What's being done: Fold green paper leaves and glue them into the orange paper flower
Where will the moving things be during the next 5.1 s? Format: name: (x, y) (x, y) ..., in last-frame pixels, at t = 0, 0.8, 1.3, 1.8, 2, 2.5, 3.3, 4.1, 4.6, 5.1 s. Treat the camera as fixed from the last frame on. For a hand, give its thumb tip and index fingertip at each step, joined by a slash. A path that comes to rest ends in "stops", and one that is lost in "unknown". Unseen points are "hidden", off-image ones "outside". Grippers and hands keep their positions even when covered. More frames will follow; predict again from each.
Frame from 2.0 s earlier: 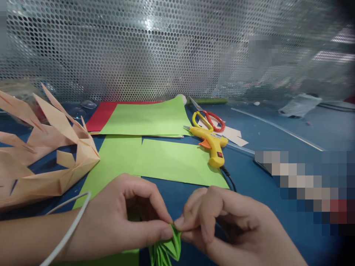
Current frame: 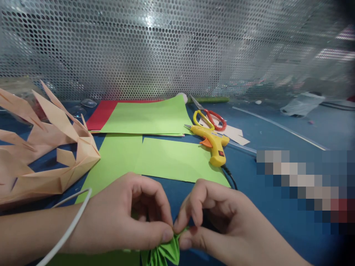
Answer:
folded green paper leaves: (166, 250) (164, 252) (160, 241) (168, 221) (168, 222) (169, 198) (169, 191) (177, 200) (195, 194) (189, 197)
left hand: (174, 238)/(162, 231) (176, 245)/(163, 233) (194, 218)/(169, 218) (181, 242)/(172, 218) (187, 240)/(172, 218) (170, 210)/(168, 196) (167, 212)/(157, 188) (171, 194)/(172, 184) unknown
right hand: (171, 245)/(197, 224) (178, 236)/(212, 224) (188, 218)/(225, 233) (193, 216)/(242, 242) (193, 216)/(243, 243) (183, 218)/(187, 195) (180, 199)/(177, 192) (181, 193)/(191, 202) (192, 180)/(205, 191) (185, 190)/(201, 195)

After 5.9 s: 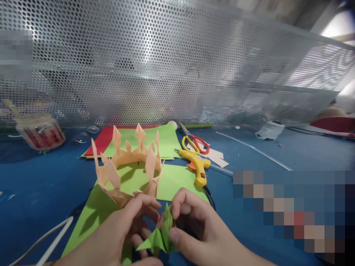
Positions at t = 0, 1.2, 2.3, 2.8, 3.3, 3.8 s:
folded green paper leaves: (163, 235) (153, 240) (161, 218) (170, 214) (170, 214) (169, 241)
yellow hot glue gun: (196, 163) (205, 158) (212, 167) (206, 184) (208, 191) (210, 192)
left hand: (159, 259)/(164, 222) (158, 228)/(142, 230) (151, 209)/(148, 207) (161, 224)/(154, 215) (169, 230)/(161, 227) (161, 246)/(145, 242)
right hand: (161, 232)/(175, 222) (195, 168)/(196, 166) (207, 181)/(220, 187) (208, 198)/(217, 204) (214, 201)/(232, 205) (215, 204)/(233, 209)

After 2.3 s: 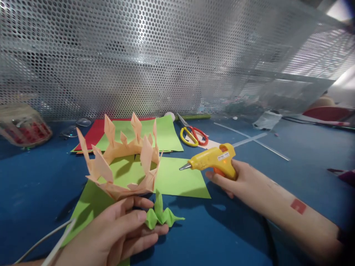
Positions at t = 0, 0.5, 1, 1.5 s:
folded green paper leaves: (160, 214) (170, 210) (169, 211) (169, 239)
yellow hot glue gun: (214, 159) (207, 177) (209, 184) (211, 185)
left hand: (149, 207)/(146, 203) (160, 223)/(152, 211) (169, 231)/(160, 224) (160, 245)/(143, 241)
right hand: (207, 173)/(221, 179) (209, 191)/(218, 196) (216, 194)/(235, 198) (217, 197)/(236, 202)

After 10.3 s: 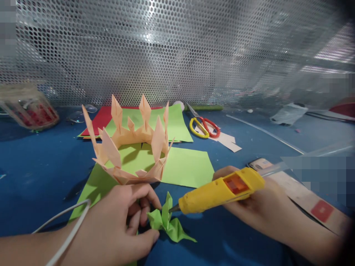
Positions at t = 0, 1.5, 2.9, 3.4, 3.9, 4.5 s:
folded green paper leaves: (168, 222) (175, 236) (210, 172) (204, 151) (211, 203) (209, 215)
orange paper flower crown: (131, 147) (131, 147) (131, 147) (132, 151) (128, 154) (142, 151)
yellow hot glue gun: (222, 191) (208, 154) (237, 158) stops
left hand: (155, 230)/(157, 216) (160, 248)/(157, 223) unknown
right hand: (218, 187)/(215, 189) (207, 166)/(230, 165) (218, 161)/(208, 174) (207, 139)/(198, 135) (218, 193)/(234, 222) (224, 238)/(203, 239)

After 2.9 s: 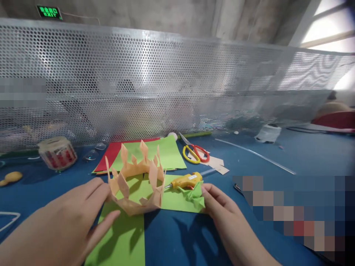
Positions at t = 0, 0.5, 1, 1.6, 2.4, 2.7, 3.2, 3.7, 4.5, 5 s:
folded green paper leaves: (194, 195) (193, 177) (189, 215) (181, 218) (174, 216) (172, 215) (170, 215) (166, 210) (166, 216) (167, 220)
orange paper flower crown: (136, 183) (139, 182) (136, 185) (147, 183) (149, 183) (152, 182) (151, 181) (150, 179) (153, 180) (154, 179)
right hand: (196, 185)/(196, 197) (193, 168)/(188, 165) (193, 208)/(202, 226) (185, 226)/(181, 235) (181, 220)/(175, 229) (180, 222)/(171, 224) (181, 225)/(171, 223) (184, 219)/(178, 209) (177, 224)/(167, 214) (173, 230)/(168, 222)

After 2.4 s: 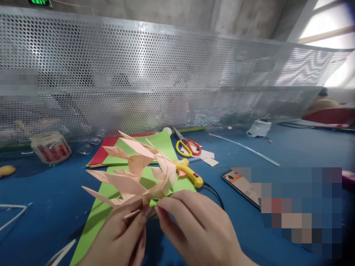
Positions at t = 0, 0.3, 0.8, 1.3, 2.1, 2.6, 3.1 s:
left hand: (155, 204)/(152, 220) (165, 208)/(159, 225) (164, 209)/(149, 223) (155, 196)/(141, 218) (158, 204)/(156, 211) (160, 202)/(151, 216) (156, 199)/(145, 217)
right hand: (162, 202)/(158, 212) (161, 204)/(155, 207) (161, 206)/(155, 206) (166, 202)/(161, 193) (160, 207)/(151, 198) (157, 212)/(152, 206) (158, 201)/(173, 200)

